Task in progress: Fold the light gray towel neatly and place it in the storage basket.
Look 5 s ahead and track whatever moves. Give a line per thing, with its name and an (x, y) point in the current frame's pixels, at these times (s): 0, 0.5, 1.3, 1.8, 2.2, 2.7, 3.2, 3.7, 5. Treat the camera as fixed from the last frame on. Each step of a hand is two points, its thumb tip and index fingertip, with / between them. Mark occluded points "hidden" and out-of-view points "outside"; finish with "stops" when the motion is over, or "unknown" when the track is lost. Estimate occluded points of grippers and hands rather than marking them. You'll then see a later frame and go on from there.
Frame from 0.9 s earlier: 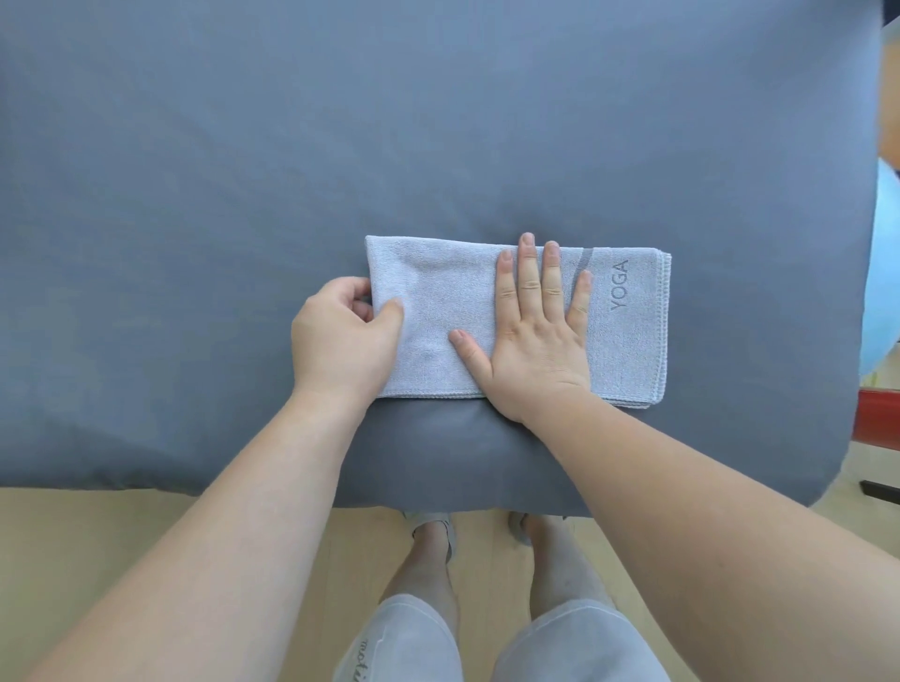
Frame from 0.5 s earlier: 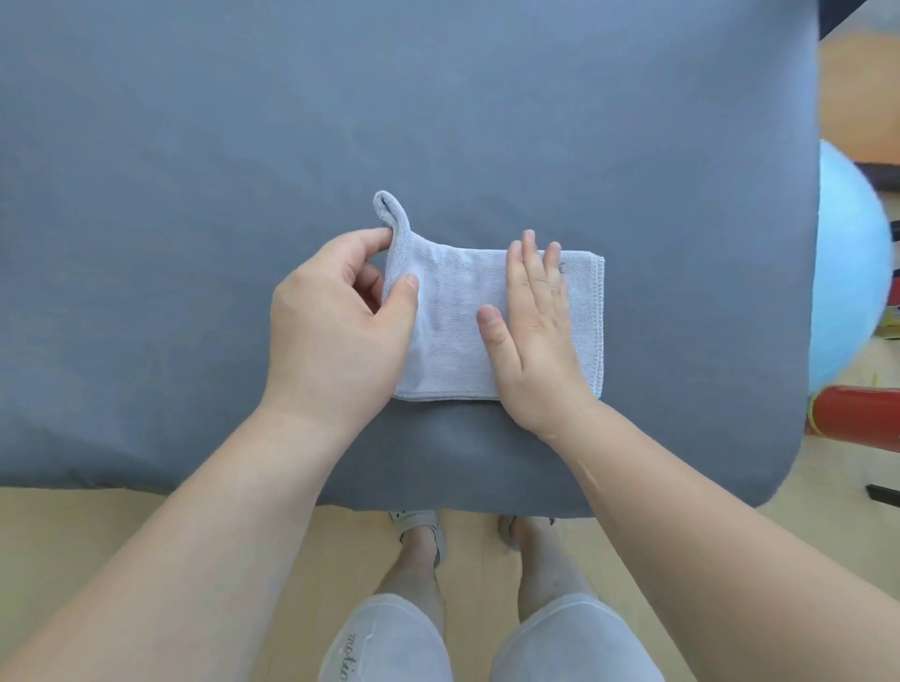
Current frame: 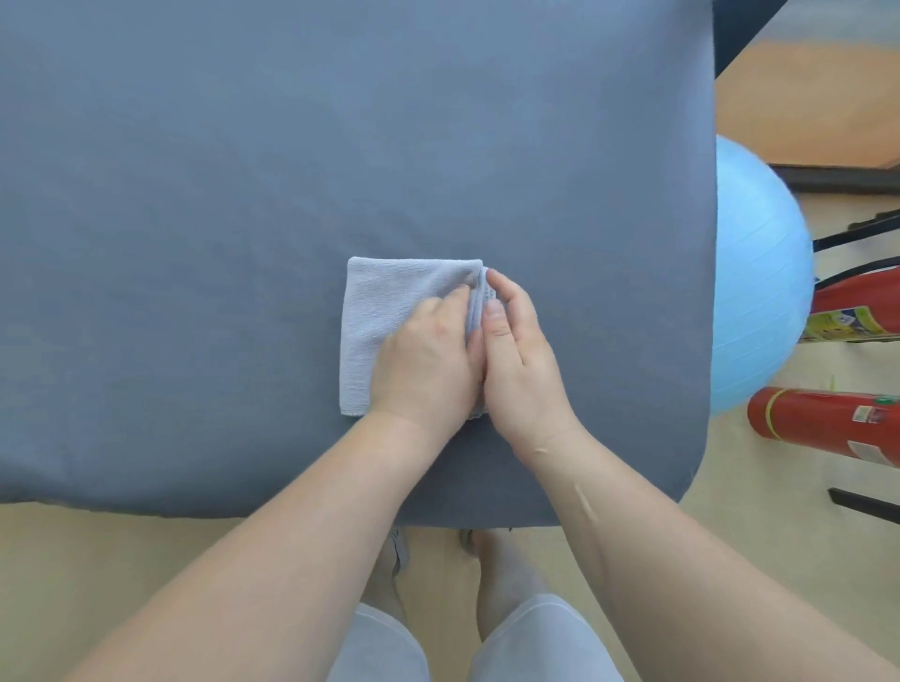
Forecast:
light gray towel: (415, 335) (428, 335) (434, 353) (430, 380) (428, 383) (429, 361) (419, 367) (427, 370) (157, 640)
left hand: (481, 309)/(474, 306) (444, 345)/(408, 276) (443, 381)/(387, 287) (417, 392)/(380, 299) (404, 379)/(377, 346) (396, 399)/(386, 329) (425, 435)/(396, 358) (412, 345)/(397, 283) (60, 562)/outside
right hand: (488, 304)/(479, 277) (495, 293)/(464, 293) (479, 358)/(487, 320) (448, 365)/(448, 276) (465, 383)/(460, 328) (467, 400)/(470, 332) (416, 405)/(450, 317) (424, 393)/(448, 322) (311, 612)/(234, 615)

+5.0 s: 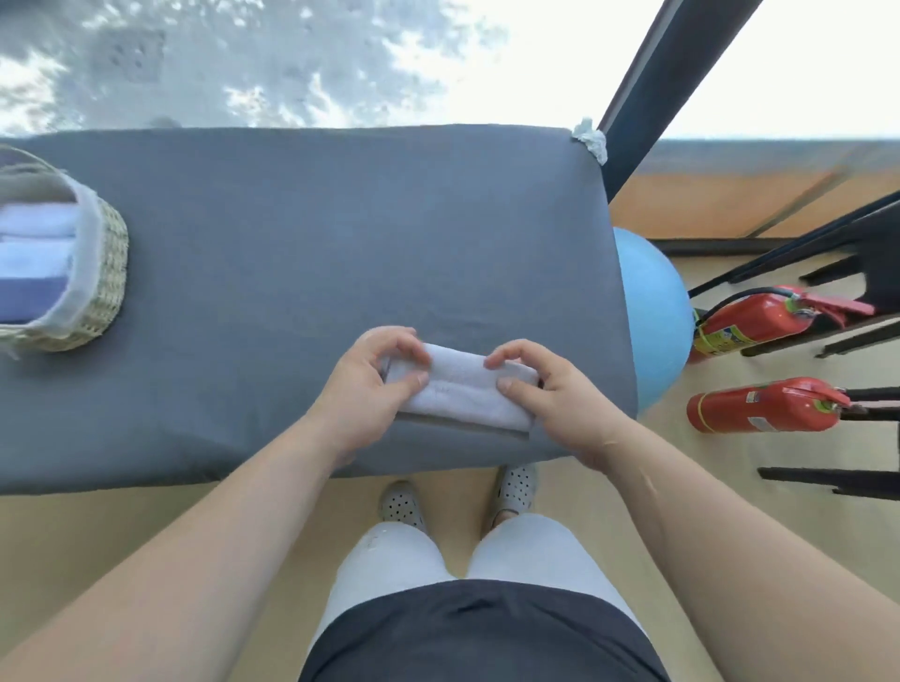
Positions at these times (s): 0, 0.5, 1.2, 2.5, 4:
light gray towel: (461, 387) (407, 404) (38, 354) outside (16, 250)
left hand: (424, 376)/(427, 362) (354, 410)/(352, 380) outside outside outside/(20, 251)
right hand: (499, 380)/(487, 370) (454, 414)/(452, 388) (87, 339)/(70, 320) (29, 251)/(19, 241) (13, 295)/(49, 252)

